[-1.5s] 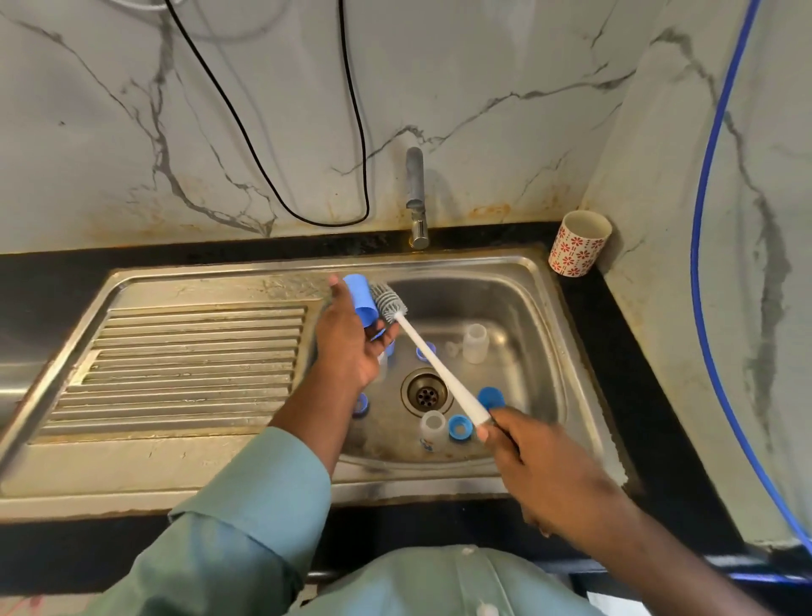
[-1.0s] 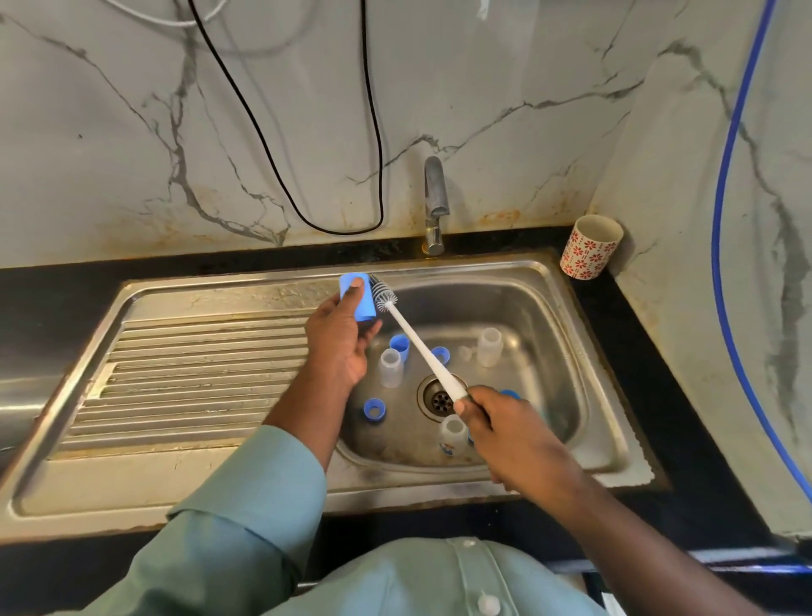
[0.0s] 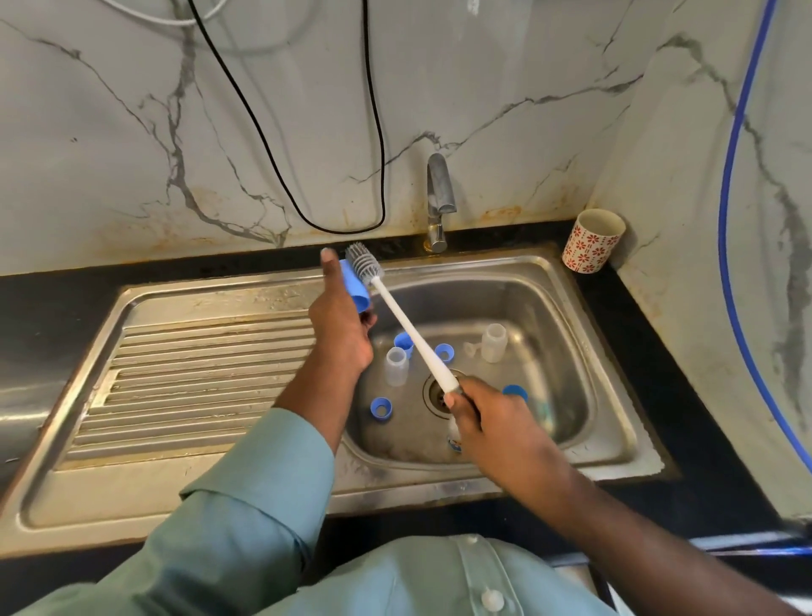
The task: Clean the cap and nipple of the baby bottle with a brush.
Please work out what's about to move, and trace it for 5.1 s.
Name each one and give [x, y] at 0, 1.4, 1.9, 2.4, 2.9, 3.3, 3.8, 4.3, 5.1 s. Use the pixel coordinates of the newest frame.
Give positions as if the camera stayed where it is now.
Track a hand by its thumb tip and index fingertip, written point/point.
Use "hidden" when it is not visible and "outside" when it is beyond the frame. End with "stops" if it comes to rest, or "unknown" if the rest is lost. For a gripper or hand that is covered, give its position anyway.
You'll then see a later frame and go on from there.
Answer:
white and grey bottle brush: [425, 352] [440, 358] [436, 355] [437, 363] [442, 355] [452, 343] [443, 352] [450, 341] [444, 352]
blue bottle cap: [355, 287] [325, 298] [324, 300] [319, 296] [334, 291] [360, 297] [334, 290] [365, 287] [382, 292]
left hand: [338, 255]/[356, 276] [336, 264]/[347, 278] [331, 265]/[337, 277] [328, 260]/[336, 275] [346, 253]/[353, 271] [366, 265]/[372, 281] [345, 260]/[349, 271] [362, 250]/[372, 269] [357, 248]/[371, 274]
right hand: [448, 393]/[452, 409] [472, 393]/[475, 416] [466, 389]/[470, 411] [466, 393]/[473, 417] [469, 383]/[473, 405] [482, 378]/[485, 403] [470, 387]/[470, 408] [467, 369]/[464, 394] [462, 380]/[464, 407]

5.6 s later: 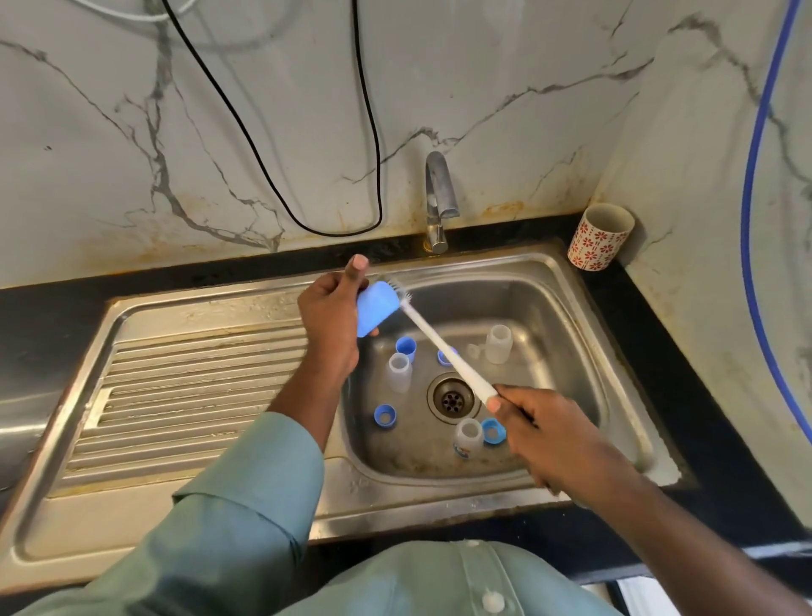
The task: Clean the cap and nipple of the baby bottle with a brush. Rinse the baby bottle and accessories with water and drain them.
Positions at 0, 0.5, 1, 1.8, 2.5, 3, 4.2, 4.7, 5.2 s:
white and grey bottle brush: [466, 371] [469, 383] [499, 381] [519, 378] [649, 261] [650, 215] [640, 216] stops
blue bottle cap: [376, 307] [374, 325] [418, 387] hidden hidden [422, 440] stops
clear baby bottle: [497, 344] [497, 344] [497, 344] [497, 344] [497, 344] [497, 344] [497, 344] [445, 302] [439, 333]
left hand: [358, 258]/[364, 284] [359, 277]/[361, 307] [438, 360]/[422, 372] [423, 439]/[429, 421] [547, 305]/[541, 281] [545, 285]/[537, 260] [473, 235]/[437, 231] [421, 236]/[423, 243] [424, 240]/[423, 246]
right hand: [493, 401]/[488, 422] [498, 408]/[494, 429] [514, 393]/[507, 407] [537, 387]/[529, 389] [671, 265]/[657, 271] [718, 183]/[747, 189] [473, 323]/[483, 300] [439, 290]/[443, 270] [432, 319]/[433, 306]

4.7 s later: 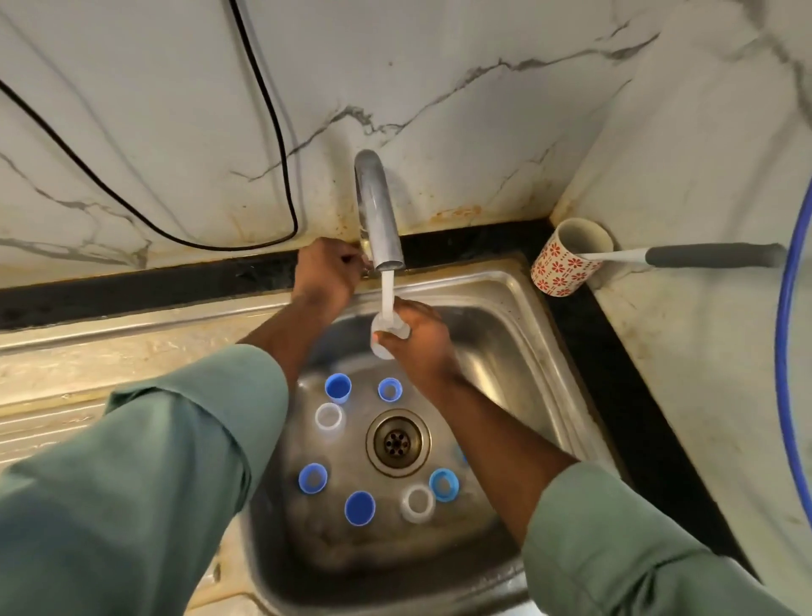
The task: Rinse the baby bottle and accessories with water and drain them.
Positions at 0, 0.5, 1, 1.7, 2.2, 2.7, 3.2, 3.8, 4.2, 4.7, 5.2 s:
clear baby bottle: [387, 335] [380, 374] [377, 377] [382, 363] [393, 365] [378, 366] [385, 365] [380, 373] [386, 370] [387, 363] [383, 386]
left hand: [353, 263]/[356, 272] [357, 265]/[356, 270] [350, 264]/[348, 274] [340, 283]/[352, 280] [337, 290]/[348, 274] [332, 290]/[347, 267] [339, 291]/[345, 266] [335, 302]/[339, 258] [348, 299]/[347, 272] [342, 294]/[346, 272] [344, 307]/[349, 272]
right hand: [378, 334]/[384, 305] [370, 373]/[371, 351] [372, 367]/[374, 351] [377, 318]/[372, 334] [352, 364]/[373, 340] [383, 325]/[365, 339] [361, 381]/[376, 351] [359, 363]/[373, 340] [365, 369]/[375, 338] [362, 359]/[374, 328] [388, 338]/[374, 360]

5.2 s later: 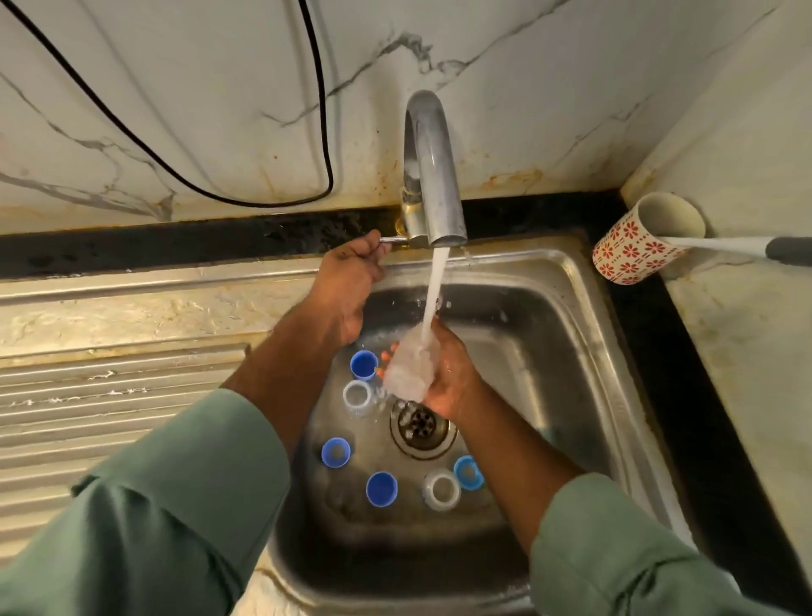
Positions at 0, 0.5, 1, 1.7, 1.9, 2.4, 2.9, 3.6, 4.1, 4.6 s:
clear baby bottle: [412, 365] [451, 359] [432, 334] [453, 307] [447, 361] [264, 380] [140, 372] [148, 372] [132, 347] [132, 347]
clear baby bottle: [358, 398] [358, 398] [358, 398] [358, 398] [358, 398] [358, 398] [358, 398] [358, 398] [358, 398] [378, 394]
metal tap lever: [393, 239] [393, 236] [395, 237] [415, 227] stops
left hand: [379, 280]/[387, 240] [376, 285]/[386, 241] [374, 282]/[383, 236] [368, 310]/[394, 252] [327, 371]/[338, 320] [145, 482]/[119, 396] [150, 498]/[122, 402] [150, 495]/[121, 400] [258, 448]/[275, 402] [359, 331]/[358, 299]
right hand: [424, 317]/[407, 340] [410, 373]/[418, 359] [438, 319]/[424, 314] [456, 326]/[455, 280] [444, 378]/[445, 352] [232, 409]/[230, 357] [139, 383]/[101, 364] [144, 420]/[89, 326] [332, 383]/[331, 346] [374, 409]/[373, 375]

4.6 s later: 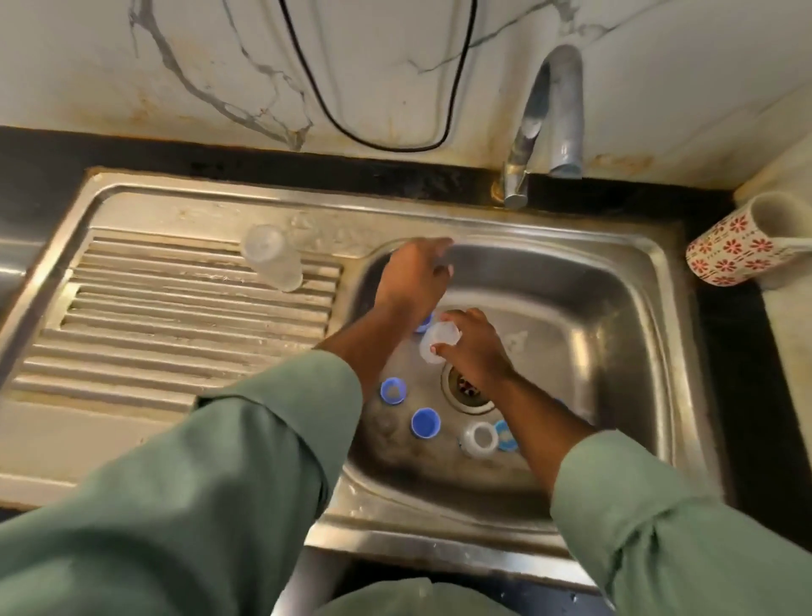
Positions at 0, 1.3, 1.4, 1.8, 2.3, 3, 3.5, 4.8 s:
clear baby bottle: [439, 342] [490, 319] [488, 318] [481, 316] [476, 329] [472, 337] [470, 337] [488, 311]
metal tap lever: [518, 187] [494, 196] stops
left hand: [444, 268]/[447, 242] [494, 201]/[483, 188] [488, 204]/[482, 193] [493, 202]/[481, 193] [496, 201]/[482, 194] [499, 195]/[486, 191] [496, 197]/[486, 192] [491, 199]/[478, 195]
right hand: [436, 348]/[441, 320] [512, 296]/[508, 283] [505, 296]/[496, 289] [493, 288]/[483, 293] [475, 296]/[467, 303] [458, 302]/[473, 307] [454, 321]/[466, 310] [469, 312]/[482, 298]

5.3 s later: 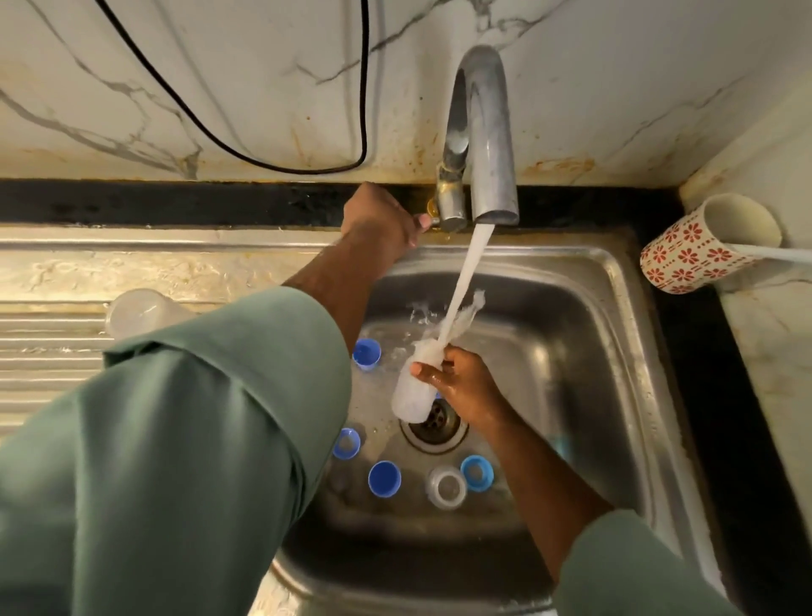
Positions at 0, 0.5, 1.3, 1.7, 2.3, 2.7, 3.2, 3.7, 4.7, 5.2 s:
clear baby bottle: [419, 381] [432, 363] [441, 332] [70, 340] [35, 351] [47, 334] stops
clear baby bottle: [445, 486] [445, 486] [445, 486] [445, 486] [445, 486] [445, 486] [445, 486] [445, 486] [428, 342] [435, 361]
metal tap lever: [429, 221] [430, 219] [450, 207] [450, 207] [450, 207] [450, 207] [450, 207] [450, 207] [430, 216] [433, 218]
left hand: [429, 224]/[406, 220] [429, 220]/[420, 222] [308, 393]/[319, 382] [47, 458]/[40, 375] [65, 456]/[66, 384] [55, 457]/[57, 386] [206, 493]/[229, 466] [373, 459]/[385, 437] [424, 228]/[423, 232] [404, 220]/[415, 218]
right hand: [417, 358]/[422, 343] [429, 334]/[412, 348] [438, 386]/[447, 342] [59, 406]/[19, 296] [31, 356]/outside [45, 374]/outside [217, 439]/[210, 380] [468, 523]/[427, 462] [415, 348]/[419, 312] [427, 350]/[432, 323]

